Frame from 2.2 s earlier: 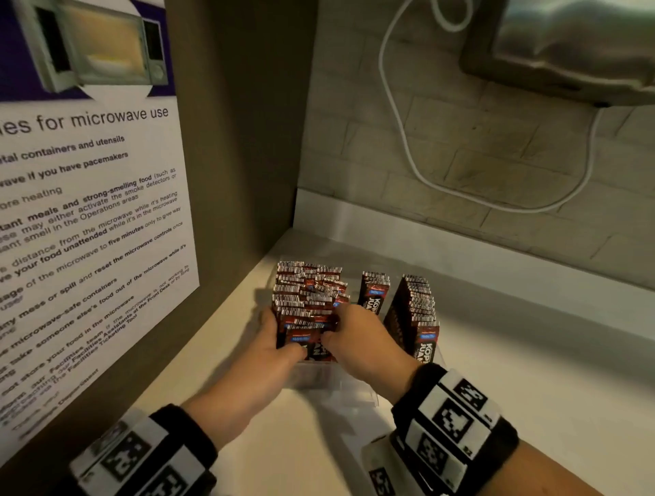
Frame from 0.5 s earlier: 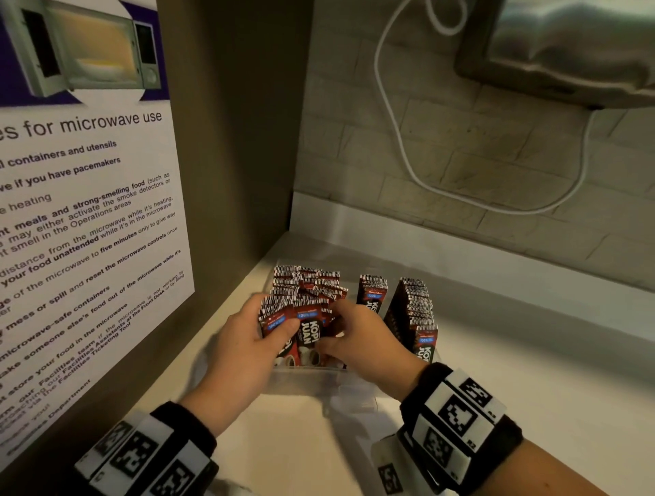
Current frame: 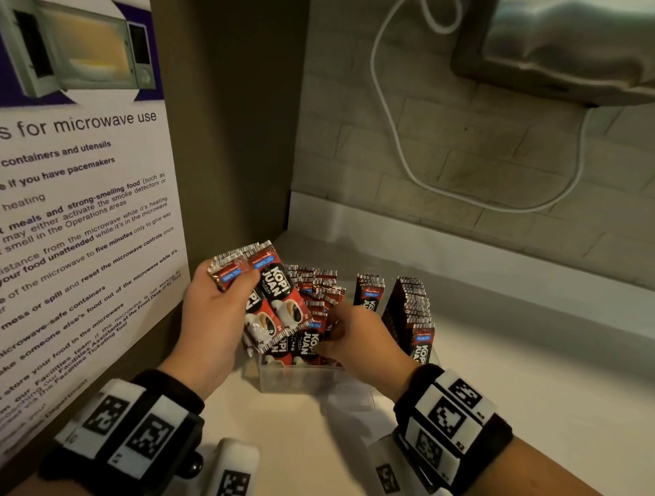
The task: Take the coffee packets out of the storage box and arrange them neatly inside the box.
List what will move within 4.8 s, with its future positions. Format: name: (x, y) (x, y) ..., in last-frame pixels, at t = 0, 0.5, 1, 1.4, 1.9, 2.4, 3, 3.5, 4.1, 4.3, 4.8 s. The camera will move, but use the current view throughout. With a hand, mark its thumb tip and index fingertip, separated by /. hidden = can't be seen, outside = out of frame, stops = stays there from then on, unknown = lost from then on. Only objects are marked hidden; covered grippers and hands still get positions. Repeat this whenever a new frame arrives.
bunch of red and black coffee packets: (263, 297) (260, 329) (263, 330) (260, 331) (264, 333) (264, 331) (254, 329) (252, 327) (252, 326) (256, 328) (249, 325)
single red and black coffee packet: hidden hidden hidden (353, 362) (353, 362) (353, 362) (353, 362) (345, 352) (334, 339) (323, 340) (307, 343)
left hand: (256, 270)/(250, 257) (260, 297)/(261, 288) (263, 297)/(266, 287) (260, 299)/(261, 289) (263, 299)/(264, 288) (266, 298)/(269, 287) (254, 297)/(258, 285) (253, 296)/(256, 287) (254, 295)/(255, 284) (255, 295)/(258, 285) (249, 292)/(250, 282)
right hand: (315, 344)/(316, 330) (293, 344)/(313, 308) (286, 351)/(302, 308) (349, 327)/(331, 315) (311, 319)/(301, 314) (287, 332)/(281, 311) (345, 323)/(324, 320) (331, 356)/(342, 364) (348, 344)/(334, 325) (331, 334)/(333, 325) (307, 345)/(318, 338)

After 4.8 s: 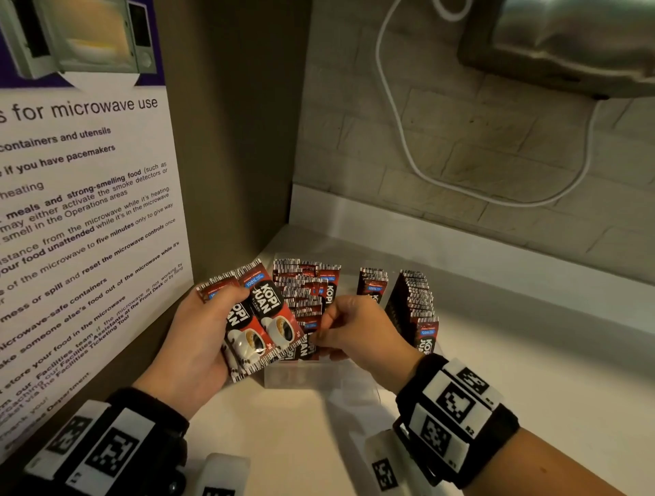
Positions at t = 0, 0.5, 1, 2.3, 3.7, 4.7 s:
bunch of red and black coffee packets: (253, 319) (271, 276) (382, 284) (388, 299) (390, 305) (390, 306)
left hand: (253, 285)/(253, 275) (267, 238)/(265, 220) (381, 263)/(375, 260) (379, 259)/(386, 292) (379, 267)/(398, 284) (387, 269)/(394, 289)
right hand: (311, 339)/(322, 332) (374, 261)/(363, 262) (364, 314)/(356, 276) (369, 322)/(358, 318) (363, 309)/(383, 268) (355, 301)/(371, 285)

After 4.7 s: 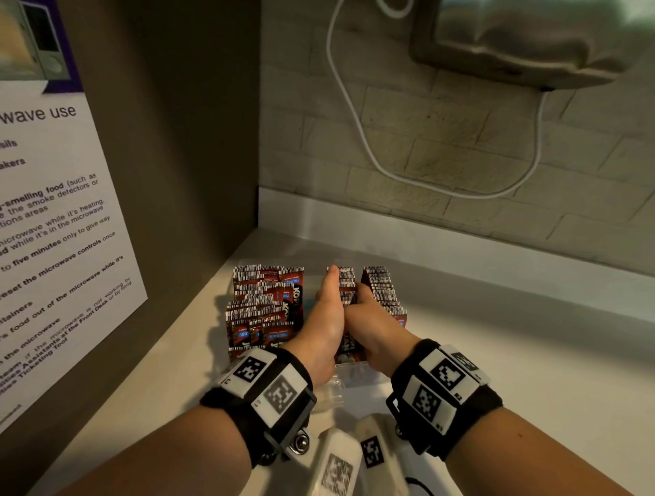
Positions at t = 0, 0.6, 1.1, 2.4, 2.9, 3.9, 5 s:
bunch of red and black coffee packets: (347, 307) (319, 314) stops
bunch of red and black coffee packets: (259, 328) (259, 328) (232, 335) (242, 337) (238, 339) (212, 315) (212, 314)
left hand: (347, 270)/(359, 288) (283, 241)/(289, 218) (268, 360)/(262, 312) (278, 352)/(262, 305) (264, 334)/(261, 313) (221, 277)/(220, 268) (223, 278)/(218, 270)
right hand: (318, 303)/(337, 286) (349, 270)/(353, 230) (257, 350)/(253, 342) (275, 342)/(260, 328) (304, 326)/(301, 339) (270, 346)/(293, 320) (262, 346)/(272, 310)

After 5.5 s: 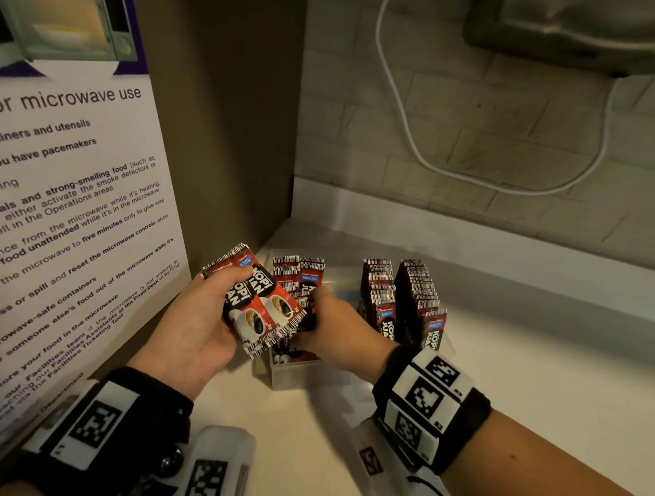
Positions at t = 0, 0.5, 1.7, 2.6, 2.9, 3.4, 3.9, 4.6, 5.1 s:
bunch of red and black coffee packets: (256, 300) (245, 303) (225, 296) (379, 272) (346, 295) (341, 281) (342, 290) (340, 299) (347, 296)
left hand: (258, 267)/(256, 258) (250, 269)/(253, 261) (231, 259)/(228, 256) (372, 253)/(389, 246) (343, 285)/(357, 282) (340, 246)/(345, 275) (334, 251)/(344, 277) (333, 249)/(343, 274) (339, 247)/(348, 274)
right hand: (284, 334)/(294, 298) (294, 335)/(283, 330) (294, 253)/(276, 285) (371, 274)/(361, 268) (342, 304)/(332, 303) (323, 303)/(313, 284) (320, 315)/(311, 301) (320, 314)/(327, 298) (321, 309)/(335, 289)

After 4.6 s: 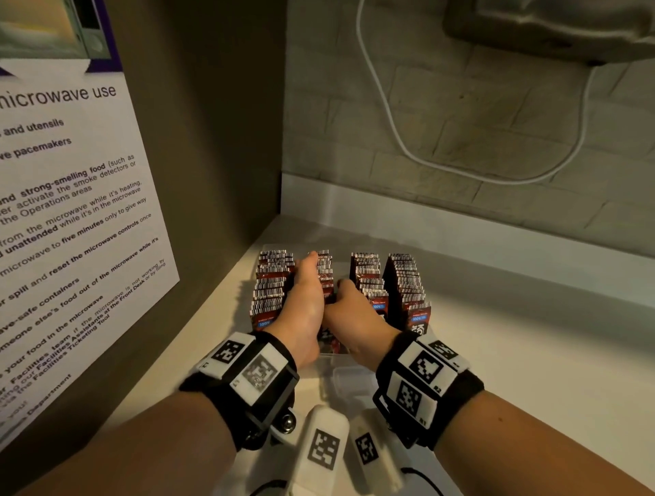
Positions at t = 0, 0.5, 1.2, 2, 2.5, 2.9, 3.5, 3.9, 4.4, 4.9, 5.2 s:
bunch of red and black coffee packets: (326, 291) (332, 289) (308, 279) stops
single red and black coffee packet: hidden hidden (277, 335) (284, 325) (337, 310) (337, 324) stops
left hand: (320, 243)/(332, 269) (326, 242)/(337, 268) (286, 185)/(305, 185) (263, 289)/(274, 288) (272, 252)/(291, 251) (318, 248)/(326, 242) (322, 252)/(334, 265) (333, 313)/(308, 259) (325, 318)/(312, 264) (320, 312)/(300, 261) (319, 316)/(300, 262)
right hand: (310, 309)/(316, 292) (311, 303)/(325, 283) (329, 273)/(338, 226) (279, 313)/(273, 300) (344, 284)/(341, 270) (345, 299)/(329, 293) (348, 303)/(327, 291) (375, 268)/(351, 258) (359, 280)/(338, 265) (355, 288)/(324, 268) (356, 284)/(321, 268)

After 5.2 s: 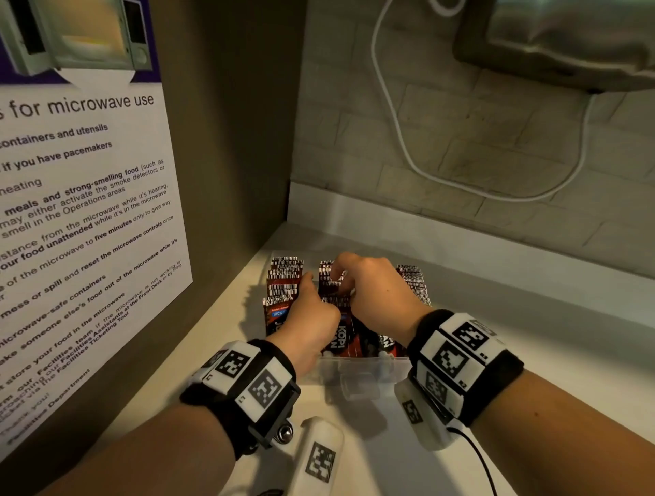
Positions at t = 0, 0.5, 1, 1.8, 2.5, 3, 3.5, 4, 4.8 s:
bunch of red and black coffee packets: (382, 334) (382, 334) (382, 334) (382, 334) (382, 334) (392, 312) (385, 305) stops
bunch of red and black coffee packets: (329, 284) (329, 284) (336, 291) (342, 287) (335, 289) stops
single red and black coffee packet: (343, 331) (339, 333) (336, 334) (337, 334) (329, 314) stops
left hand: (327, 322)/(308, 268) (333, 306)/(304, 265) (328, 304)/(309, 261) (335, 249)/(328, 272) (338, 228)/(341, 230) (388, 257)/(386, 268) (386, 245)/(389, 279) (375, 245)/(381, 279) (379, 250)/(390, 276)
right hand: (364, 292)/(330, 275) (347, 293)/(332, 273) (340, 311)/(352, 266) (334, 318)/(356, 261) (391, 274)/(379, 252) (376, 314)/(383, 305) (375, 317)/(375, 306) (363, 312)/(361, 298) (363, 307)/(370, 290)

